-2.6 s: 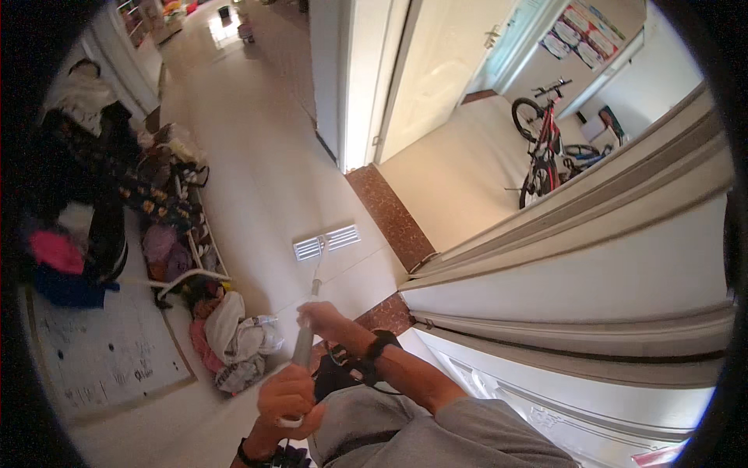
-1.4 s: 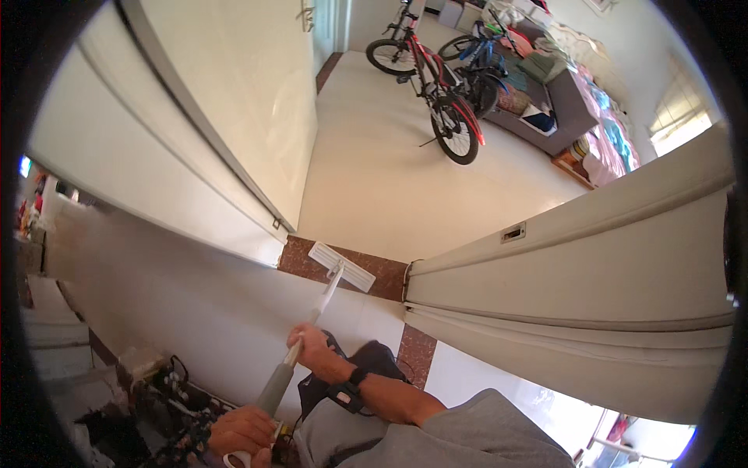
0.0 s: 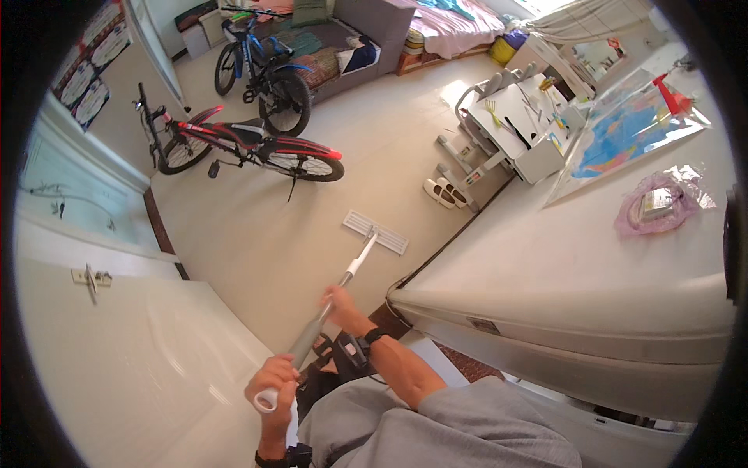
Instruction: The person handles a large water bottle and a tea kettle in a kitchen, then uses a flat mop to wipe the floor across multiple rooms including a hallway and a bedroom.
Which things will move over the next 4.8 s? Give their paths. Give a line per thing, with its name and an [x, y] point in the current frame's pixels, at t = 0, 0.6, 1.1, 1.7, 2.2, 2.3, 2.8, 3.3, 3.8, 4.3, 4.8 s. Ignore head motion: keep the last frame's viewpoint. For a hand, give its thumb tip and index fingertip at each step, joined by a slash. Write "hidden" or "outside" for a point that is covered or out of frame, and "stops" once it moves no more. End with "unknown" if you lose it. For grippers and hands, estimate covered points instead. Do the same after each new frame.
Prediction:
flat mop with grey handle: [342, 283] [382, 169] [399, 110] [417, 71] [444, 48] [447, 46] [460, 35] [483, 32] [501, 29] [512, 22] [529, 30]
left hand: [289, 377]/[285, 384] [370, 229]/[366, 218] [398, 138]/[396, 130] [419, 85]/[417, 79] [445, 45]/[444, 40] [448, 41]/[448, 37] [453, 27]/[453, 23] [475, 21]/[476, 18] [497, 17]/[496, 15] [510, 6]/[509, 6] [530, 10]/[528, 9]
right hand: [327, 285]/[329, 288] [357, 199]/[361, 200] [377, 137]/[379, 141] [400, 95]/[403, 96] [426, 64]/[428, 66] [430, 61]/[431, 64] [446, 48]/[448, 50] [468, 41]/[470, 44] [487, 36]/[488, 38] [501, 29]/[501, 30] [514, 33]/[514, 33]

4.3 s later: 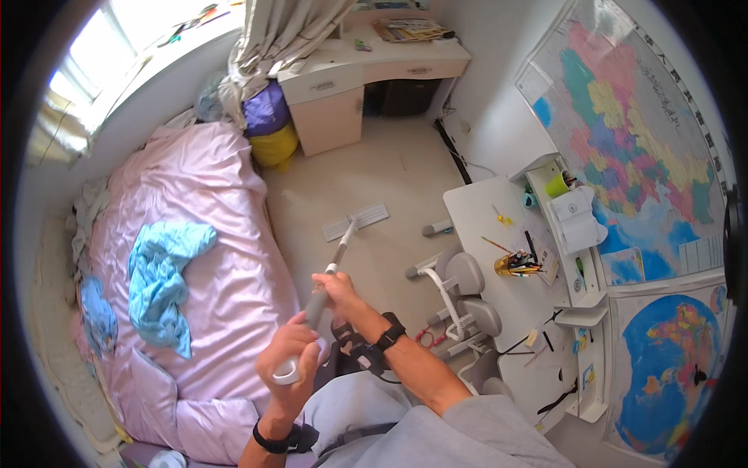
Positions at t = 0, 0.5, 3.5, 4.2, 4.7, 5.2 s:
flat mop with grey handle: [332, 268] [347, 175] [328, 132] [361, 106] [345, 70] [392, 34]
orange pencil: [403, 159] [403, 159] hidden [509, 254] [505, 222] [505, 222]
left hand: [313, 341]/[314, 349] [315, 188]/[310, 202] [262, 33]/[261, 41] [322, 39]/[321, 50] [326, 55]/[321, 55] [357, 4]/[342, 11]
right hand: [315, 272]/[321, 277] [314, 201]/[317, 204] [400, 166]/[398, 171] [478, 282]/[478, 283] [454, 258]/[453, 261] [374, 129]/[366, 139]

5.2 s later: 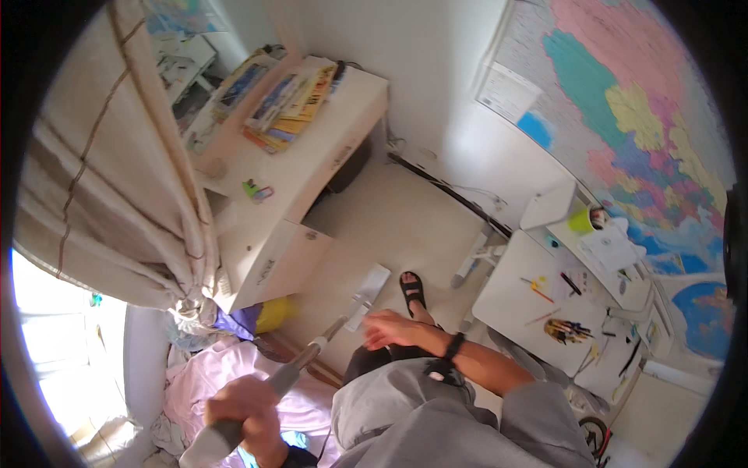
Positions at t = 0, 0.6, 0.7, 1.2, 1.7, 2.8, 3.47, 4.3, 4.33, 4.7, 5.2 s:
flat mop with grey handle: [318, 344] [351, 286] [369, 275] [431, 241] [438, 248] [396, 309] [373, 285] [369, 228] [369, 228] [350, 304] [341, 399]
left hand: [250, 415]/[243, 411] [197, 416]/[213, 412] [239, 419]/[251, 423] [424, 332]/[398, 332] [432, 354]/[424, 353] [374, 463]/[363, 461] [384, 416]/[377, 406] [373, 315]/[365, 311] [373, 316]/[366, 313] [340, 422]/[343, 421] outside
right hand: [363, 315]/[363, 325] [354, 264]/[355, 274] [372, 255]/[374, 264] [424, 235]/[426, 239] [432, 241]/[433, 242] [395, 284]/[398, 283] [370, 273]/[373, 276] [375, 220]/[378, 220] [375, 220]/[378, 219] [362, 280]/[364, 275] [351, 368]/[351, 363]

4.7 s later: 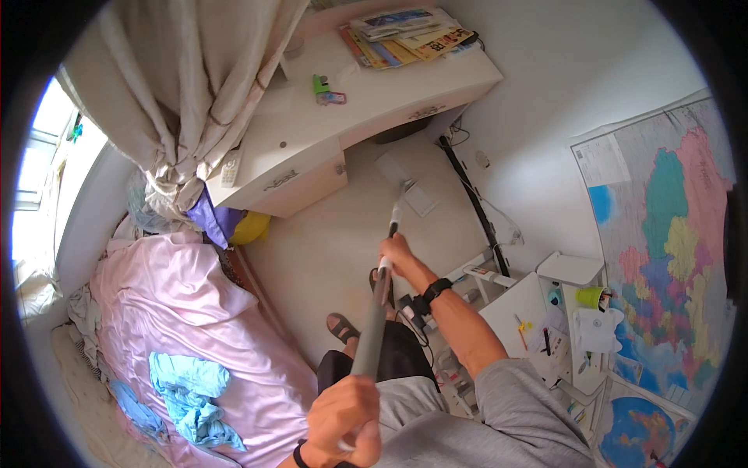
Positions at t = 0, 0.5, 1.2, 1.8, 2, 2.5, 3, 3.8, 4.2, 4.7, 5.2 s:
flat mop with grey handle: [386, 262] [328, 365] [445, 315] [360, 366] [379, 368] [436, 332] [350, 396] [327, 362] [283, 423] [255, 395] [269, 388]
left hand: [370, 410]/[377, 411] outside [446, 457]/[443, 458] outside outside outside outside outside outside outside outside
right hand: [383, 241]/[386, 237] [327, 325]/[329, 320] [433, 288]/[435, 287] [333, 327]/[337, 323] [359, 325]/[362, 320] [426, 296]/[431, 294] [350, 347]/[356, 340] [339, 316]/[343, 310] [299, 375]/[304, 365] [278, 352]/[278, 343] [299, 350]/[302, 343]

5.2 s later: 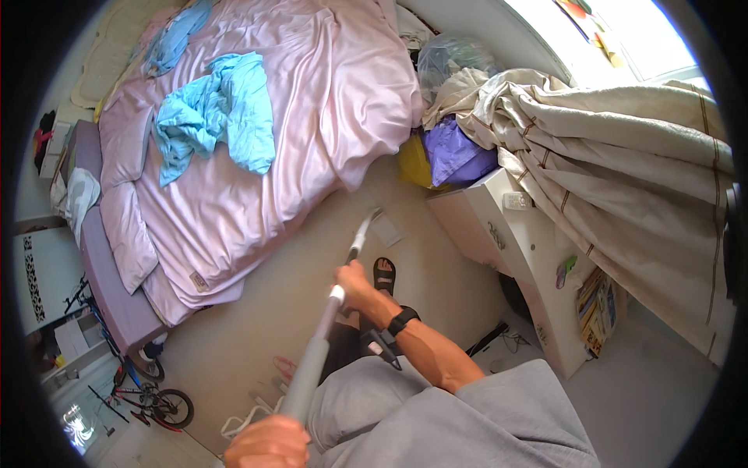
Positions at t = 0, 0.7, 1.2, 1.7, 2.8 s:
flat mop with grey handle: [338, 294] [329, 360] [317, 357] [289, 379] [280, 403]
left hand: outside outside outside [373, 463]/[365, 467] outside
right hand: [336, 269]/[341, 267] [341, 314]/[343, 307] [334, 311]/[336, 310] [291, 351]/[294, 351] [286, 375]/[290, 375]

